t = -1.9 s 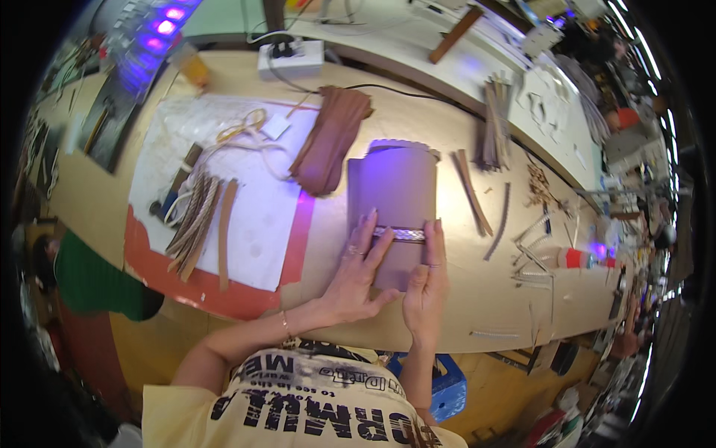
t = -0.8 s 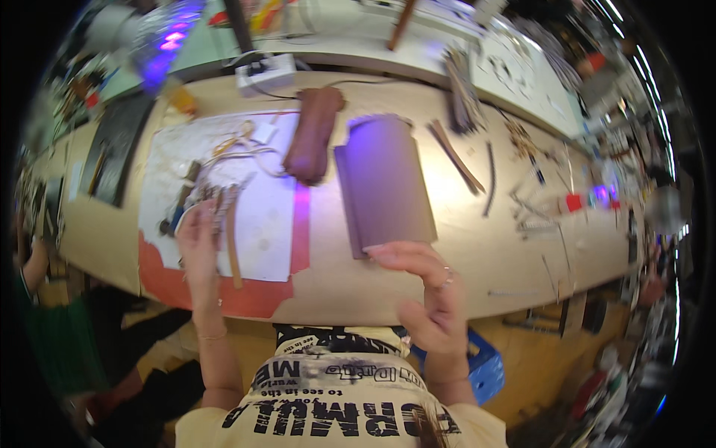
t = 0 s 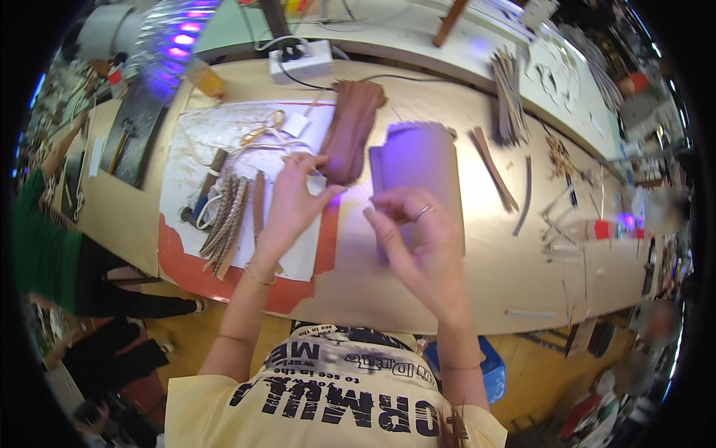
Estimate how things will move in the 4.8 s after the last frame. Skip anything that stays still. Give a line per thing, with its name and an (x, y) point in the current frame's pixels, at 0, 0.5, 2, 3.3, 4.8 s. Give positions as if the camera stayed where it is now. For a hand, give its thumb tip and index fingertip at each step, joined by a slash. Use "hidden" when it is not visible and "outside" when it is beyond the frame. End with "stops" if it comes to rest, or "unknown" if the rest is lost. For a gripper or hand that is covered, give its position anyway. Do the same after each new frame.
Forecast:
brown leather strip: hidden (344, 171) (445, 207) (401, 192) (372, 186)
left hand: (336, 186)/(325, 159) (326, 180)/(328, 163) (399, 155)/(434, 161) (378, 174)/(379, 171) (323, 170)/(327, 161)
right hand: (370, 219)/(376, 205) (343, 195)/(346, 166) (471, 229)/(475, 223) (424, 194)/(429, 201) (512, 319)/(518, 306)

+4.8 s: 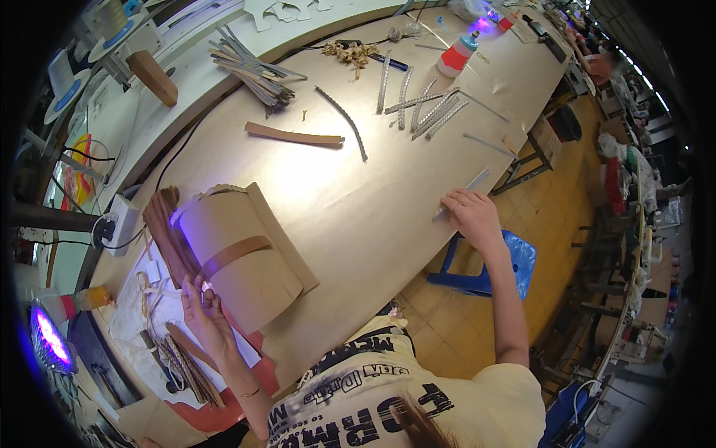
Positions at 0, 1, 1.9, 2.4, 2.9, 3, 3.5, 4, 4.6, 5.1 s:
brown leather strip: (233, 252) hidden (203, 276) (212, 266) (207, 269) (207, 271) (205, 277) stops
metallic braided strip: (464, 192) (222, 291) (181, 246) (226, 240) (217, 242) (217, 248) (212, 264) stops
left hand: (188, 287)/(188, 275) (194, 285)/(198, 268) (191, 283)/(189, 265) (218, 265)/(220, 254) (213, 271)/(209, 256) (210, 272)/(205, 257) (211, 277)/(201, 260) stops
right hand: (454, 212)/(446, 198) (224, 297)/(216, 288) (178, 248)/(191, 244) (216, 246)/(225, 246) (210, 251)/(221, 248) (211, 253)/(221, 250) (208, 267)/(220, 265) stops

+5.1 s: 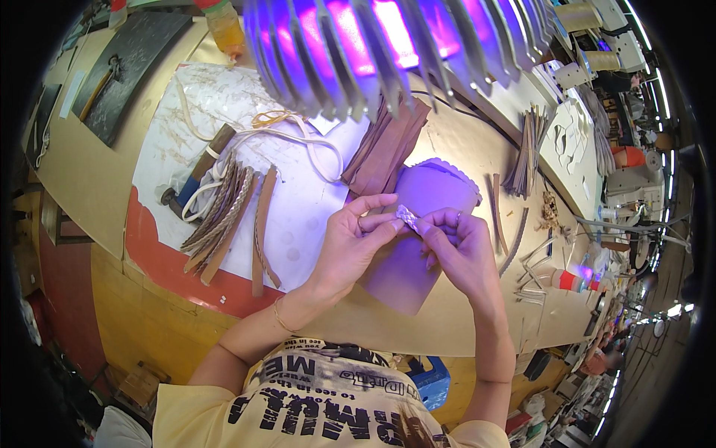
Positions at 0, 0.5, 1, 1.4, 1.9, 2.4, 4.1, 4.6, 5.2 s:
brown leather strip: (413, 228) (412, 227) (410, 224) (410, 225) (413, 225) (413, 225) (423, 240) stops
metallic braided strip: (411, 220) (409, 221) (408, 218) (408, 218) (413, 222) (414, 221) (416, 236) (414, 233) (408, 235)
left hand: (396, 222)/(395, 197) (395, 212)/(390, 192) (387, 208)/(380, 177) (391, 208)/(374, 176) (389, 203)/(381, 193) (380, 215)/(384, 203) (371, 239)/(393, 216) (361, 232)/(390, 210) (354, 232)/(385, 207)
right hand: (420, 224)/(416, 230) (418, 223)/(415, 229) (416, 222)/(414, 227) (415, 222)/(415, 228) (436, 236)/(441, 237) (436, 234)/(440, 237) (441, 252)/(442, 265) (439, 252)/(439, 271) (434, 255)/(425, 263)

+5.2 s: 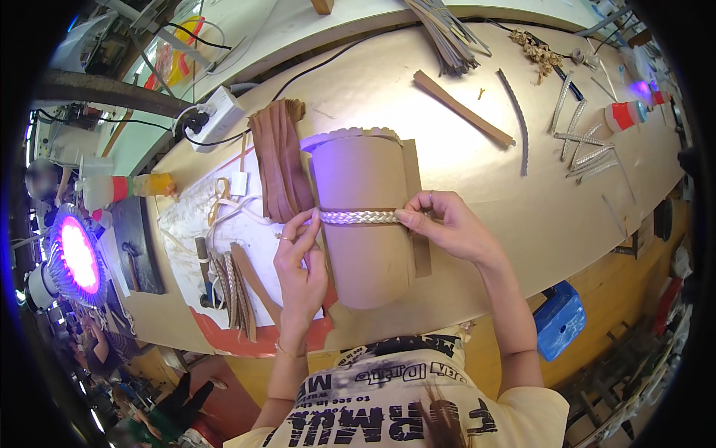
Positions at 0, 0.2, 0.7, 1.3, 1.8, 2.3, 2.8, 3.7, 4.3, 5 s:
brown leather strip: (359, 221) (357, 222) (348, 215) (366, 216) (365, 218) (364, 217) (368, 217) (372, 179) (272, 343) (263, 301)
metallic braided strip: (359, 216) (357, 217) (350, 211) (369, 212) (367, 214) (368, 214) (371, 215) (362, 185) (273, 337) hidden
metallic braided strip with gray backing: (520, 120) (520, 120) (520, 120) (520, 120) (520, 120) (520, 120) (520, 120) (520, 120) (520, 120) (513, 107)
left hand: (310, 249)/(317, 211) (308, 247)/(315, 210) (344, 271)/(297, 232) (388, 271)/(349, 207) (392, 274)/(349, 208) (387, 272)/(346, 208) (370, 275)/(348, 215) (330, 212)/(320, 195) (211, 318)/(205, 307) outside
right hand: (398, 217)/(406, 227) (393, 216)/(408, 225) (385, 213)/(402, 224) (398, 210)/(401, 222) (393, 208)/(397, 223) (397, 207)/(412, 202) (382, 277)/(396, 210) (401, 247)/(408, 221) (416, 255)/(424, 244) (517, 132)/(529, 111)

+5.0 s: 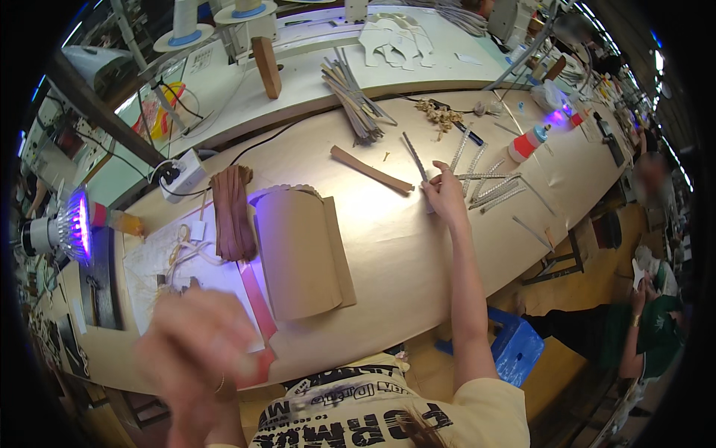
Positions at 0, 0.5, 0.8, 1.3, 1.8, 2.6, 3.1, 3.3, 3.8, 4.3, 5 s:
brown leather strip: (211, 329) (208, 312) stops
metallic braided strip with gray backing: (418, 164) (421, 175) (421, 177) (419, 175) (297, 241) (252, 235) (254, 233) (261, 231) (262, 231) (249, 272) (256, 248)
right hand: (424, 184)/(435, 165) (436, 184)/(436, 183) (439, 189)/(443, 181) (434, 209)/(440, 197) (367, 262)/(348, 262) (332, 251)/(314, 249) (329, 245)/(319, 233) (335, 236)/(321, 232) (331, 248)/(322, 233) (279, 287)/(274, 273) (281, 275)/(278, 270)

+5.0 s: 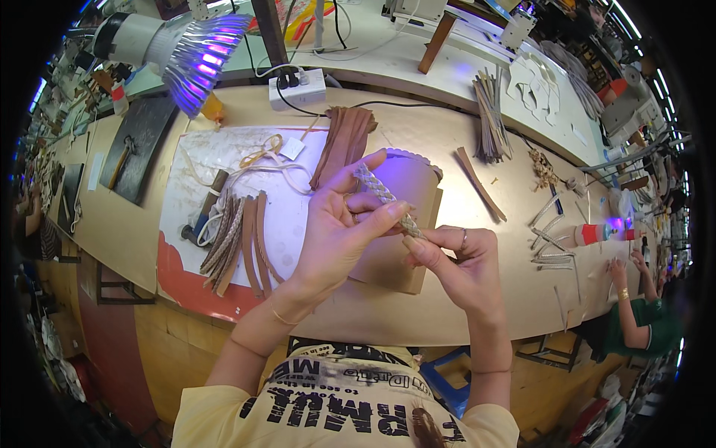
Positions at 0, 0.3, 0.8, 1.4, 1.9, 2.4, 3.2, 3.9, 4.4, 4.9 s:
metallic braided strip with gray backing: (392, 204) (408, 200) (416, 215) (405, 198) (357, 158) (311, 143) (303, 150) (327, 162) (374, 183) (443, 254)
left hand: (399, 206)/(382, 157) (403, 200)/(400, 186) (409, 187)/(408, 176) (396, 170)/(397, 180) (339, 131)/(350, 141) (283, 121)/(294, 107) (333, 165)/(328, 132) (285, 150)/(302, 130) (339, 163)/(352, 149) (447, 259)/(448, 245)
right hand: (413, 243)/(405, 236) (419, 237)/(409, 232) (417, 227)/(407, 229) (411, 218)/(400, 217) (390, 173)/(366, 186) (351, 175)/(341, 179) (364, 187)/(355, 187) (413, 193)/(409, 181) (440, 236)/(445, 228) (442, 272)/(451, 252)

